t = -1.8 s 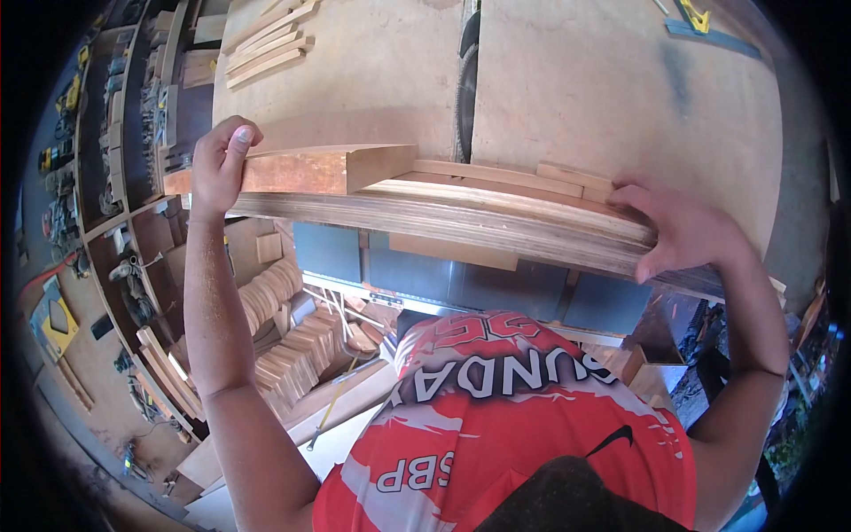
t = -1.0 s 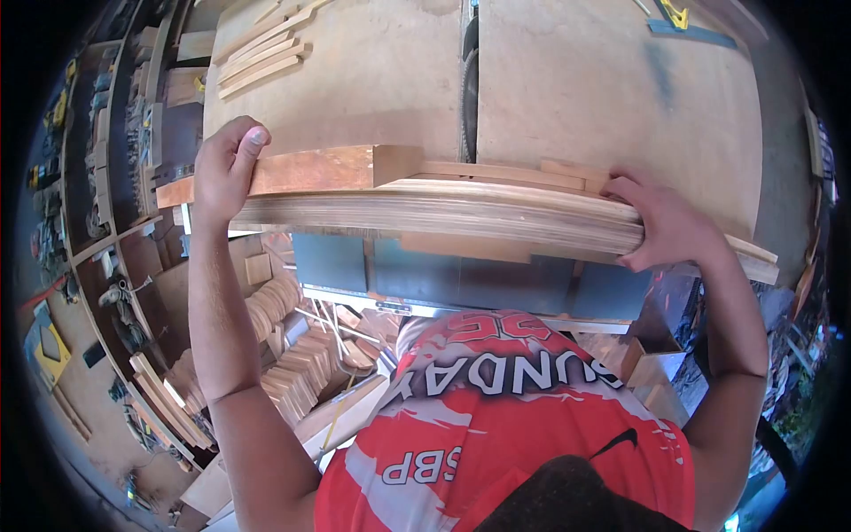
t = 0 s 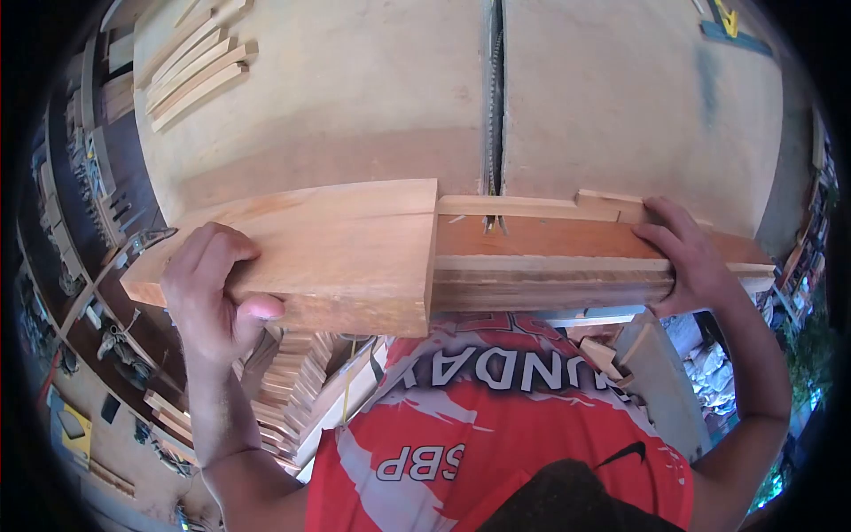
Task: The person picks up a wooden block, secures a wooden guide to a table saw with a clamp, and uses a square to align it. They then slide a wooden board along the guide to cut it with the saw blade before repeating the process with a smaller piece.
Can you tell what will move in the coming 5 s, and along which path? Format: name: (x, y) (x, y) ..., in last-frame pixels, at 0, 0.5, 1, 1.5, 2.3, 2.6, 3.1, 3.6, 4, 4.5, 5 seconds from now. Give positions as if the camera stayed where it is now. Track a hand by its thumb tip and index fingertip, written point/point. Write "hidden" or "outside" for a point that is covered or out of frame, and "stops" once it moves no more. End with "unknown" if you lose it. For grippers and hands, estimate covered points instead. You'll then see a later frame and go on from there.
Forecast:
plywood crosscut sled: (479, 140) (494, 111) (517, 83) (515, 83) (497, 116) (485, 139) (483, 145) (497, 125) (494, 127) (484, 190) (495, 182)
thick wooden guide block: (303, 263) (276, 252) (232, 265) (231, 264) (281, 255) (299, 259) (305, 269) (276, 244) (245, 239) (269, 305) (278, 303)
long thin wooden strip: (532, 207) (528, 171) hidden hidden (531, 173) (525, 197) (528, 214) (524, 164) hidden hidden hidden
left hand: (294, 309)/(241, 256) (278, 288)/(245, 269) (280, 320)/(249, 282) (282, 321)/(251, 279) (332, 335)/(258, 263) (321, 313)/(261, 258) (319, 313)/(266, 256) (327, 318)/(260, 264) (316, 313)/(261, 245) (343, 364)/(288, 314) (400, 400)/(377, 411)
right hand: (653, 298)/(646, 226) (658, 314)/(647, 241) (659, 295)/(641, 237) (660, 300)/(642, 237) (655, 317)/(644, 245) (650, 301)/(644, 230) (647, 302)/(644, 230) (653, 308)/(642, 240) (650, 310)/(634, 254) (623, 345)/(612, 294) (615, 345)/(607, 292)

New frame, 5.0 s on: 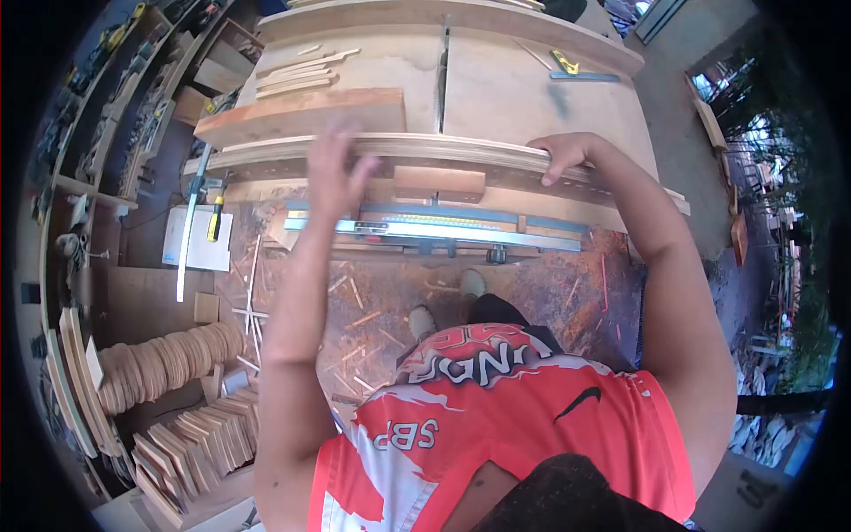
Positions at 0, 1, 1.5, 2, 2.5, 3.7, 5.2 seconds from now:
plywood crosscut sled: (443, 104) (455, 129) (451, 121) (455, 115) (445, 91) (455, 108) (455, 108)
short pale wooden strip: hidden (521, 155) (521, 155) hidden hidden hidden (603, 122)
left hand: (371, 155)/(360, 125) (437, 344)/(421, 338) (445, 301)/(434, 290) (437, 336)/(430, 335) (390, 368)/(385, 363) (426, 299)/(427, 290) (660, 132)/(657, 128)
right hand: (547, 181)/(525, 159) (575, 89)/(572, 77) (569, 182)/(540, 155) (567, 186)/(533, 162) (544, 141)/(540, 143) (520, 280)/(521, 270) (722, 266)/(719, 265)

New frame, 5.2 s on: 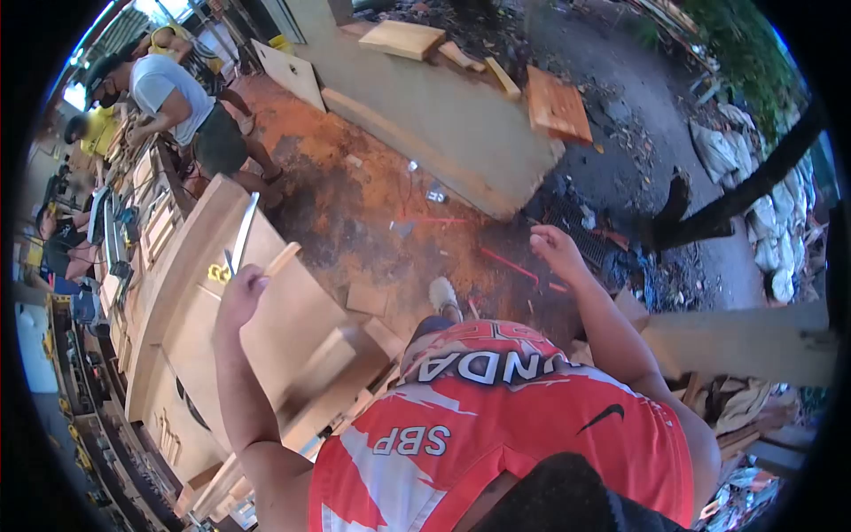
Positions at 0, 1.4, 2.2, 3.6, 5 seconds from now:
plywood crosscut sled: (226, 366) (226, 366) (226, 366) (234, 426) (214, 434)
wide orange wooden board: (558, 106) (566, 111) (254, 309) (236, 403) (234, 404)
short pale wooden strip: (277, 263) (447, 94) (384, 515) (189, 497) (189, 488)
left hand: (264, 275)/(260, 274) (446, 87)/(443, 95) (394, 523)/(410, 516) (180, 496)/(185, 490) (182, 494)/(183, 484)
right hand: (529, 235)/(529, 227) (590, 121)/(571, 125) (247, 276)/(255, 263) (227, 387)/(214, 364) (229, 396)/(215, 364)

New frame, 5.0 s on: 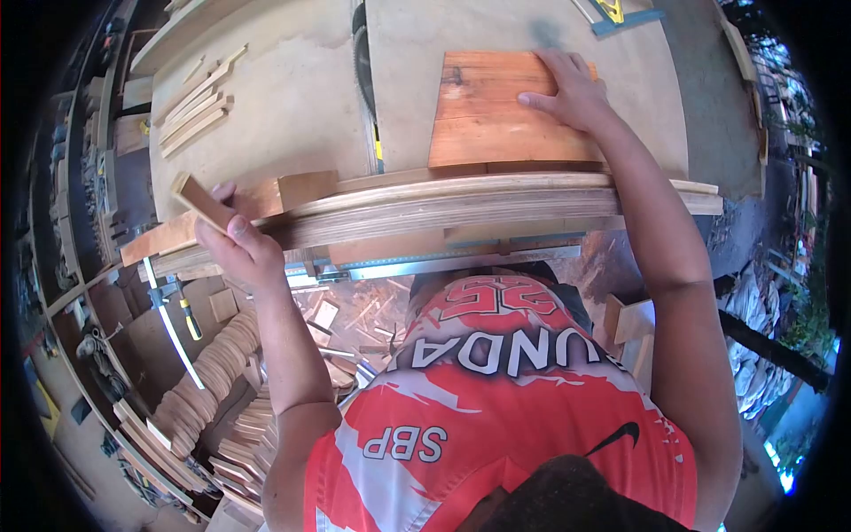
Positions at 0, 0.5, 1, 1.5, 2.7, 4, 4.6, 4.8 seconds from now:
plywood crosscut sled: (392, 120) (372, 58) stops
wide orange wooden board: (512, 110) (518, 116) (526, 112) (526, 112) (532, 105) (541, 107) (549, 105) (550, 112)
short pale wooden strip: (206, 206) (197, 217) (195, 203) (494, 114) (619, 124) (610, 125) (611, 122) (603, 115)
thick wooden guide block: (242, 209) (224, 212) stops
left hand: (232, 215)/(231, 190) (232, 219)/(236, 206) (228, 216)/(234, 211) (482, 141)/(461, 133) (487, 131)/(465, 115) (489, 131)/(471, 118) (509, 129)/(500, 98) (558, 90)/(563, 45)
right hand: (523, 97)/(540, 50) (538, 105)/(540, 49) (617, 146)/(622, 139) (617, 158)/(618, 156) (637, 152)/(641, 144) (614, 141)/(616, 133) (612, 147)/(608, 143) (602, 155)/(596, 136)

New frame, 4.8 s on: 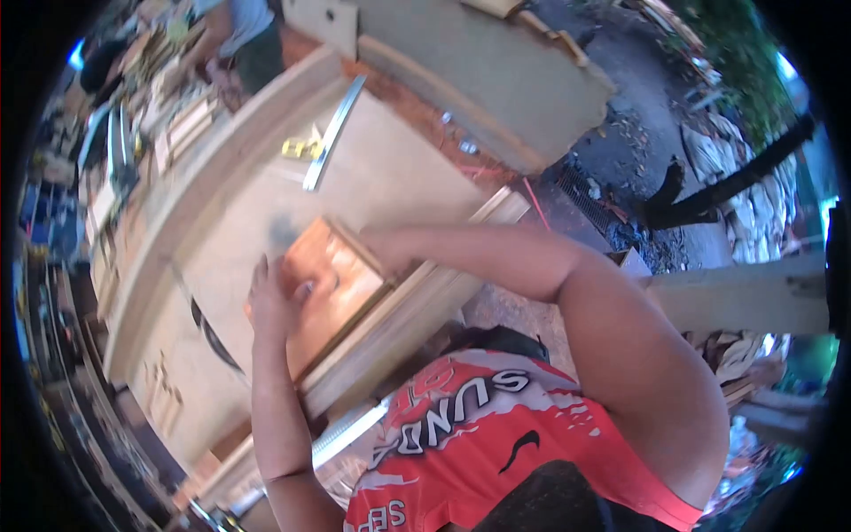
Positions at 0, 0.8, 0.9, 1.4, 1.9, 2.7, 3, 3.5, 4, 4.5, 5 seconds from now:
short pale wooden strip: (359, 249) (342, 216) (340, 216) (344, 240) (332, 235) (326, 251) (323, 254) (319, 253) (321, 243) (322, 242) (335, 205)
left hand: (303, 280)/(276, 250) (322, 330)/(294, 317) (308, 341)/(283, 338) (300, 344)/(284, 350) (300, 345)/(279, 348) (299, 347)/(280, 349) (300, 350)/(280, 350) (299, 347)/(278, 347) (296, 345)/(277, 344) stops
right hand: (382, 280)/(371, 267) (368, 242)/(355, 211) (369, 237)/(353, 207) (366, 254)/(361, 239) (355, 238)/(354, 233) (352, 247)/(354, 240) (347, 244)/(350, 241) (347, 243)/(347, 238) (350, 238)/(354, 233) (350, 237)/(356, 229) (360, 213)/(357, 195)

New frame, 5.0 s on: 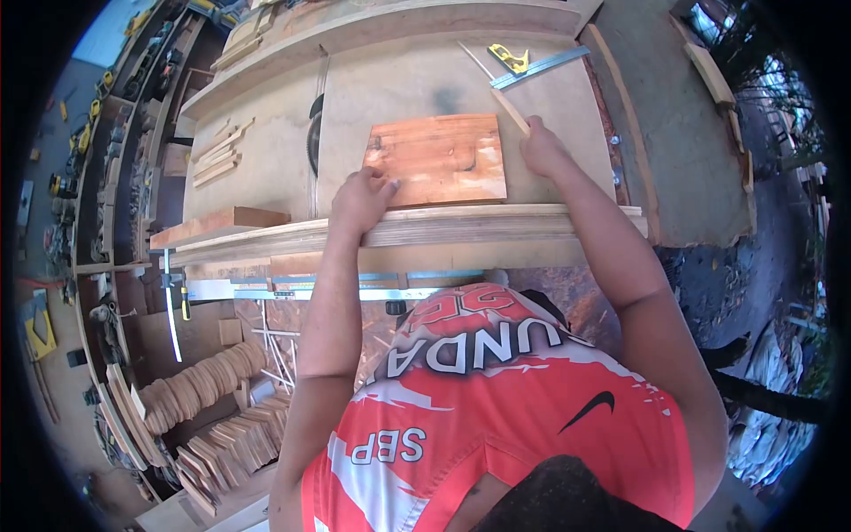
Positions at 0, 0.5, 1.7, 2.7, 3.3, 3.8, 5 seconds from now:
plywood crosscut sled: (346, 146) (346, 146) (346, 146) (346, 146) (346, 146) (337, 182) (313, 174)
wide orange wooden board: (436, 160) (437, 158) (434, 161) (426, 163) (427, 162) (421, 168) (418, 161)
short pale wooden strip: (512, 113) (514, 127) (519, 128) (526, 128) (540, 128) (552, 128) (552, 128)
left hand: (394, 180)/(377, 172) (394, 180)/(377, 172) (392, 182)/(374, 172) (390, 182)/(372, 173) (380, 190)/(368, 177) (316, 225)/(311, 223) (317, 242)/(307, 236)
right hand: (524, 136)/(530, 123) (529, 153)/(529, 135) (528, 161)/(535, 141) (526, 159)/(531, 139) (482, 138)/(489, 101) (450, 150)/(456, 109) (419, 152)/(438, 110)

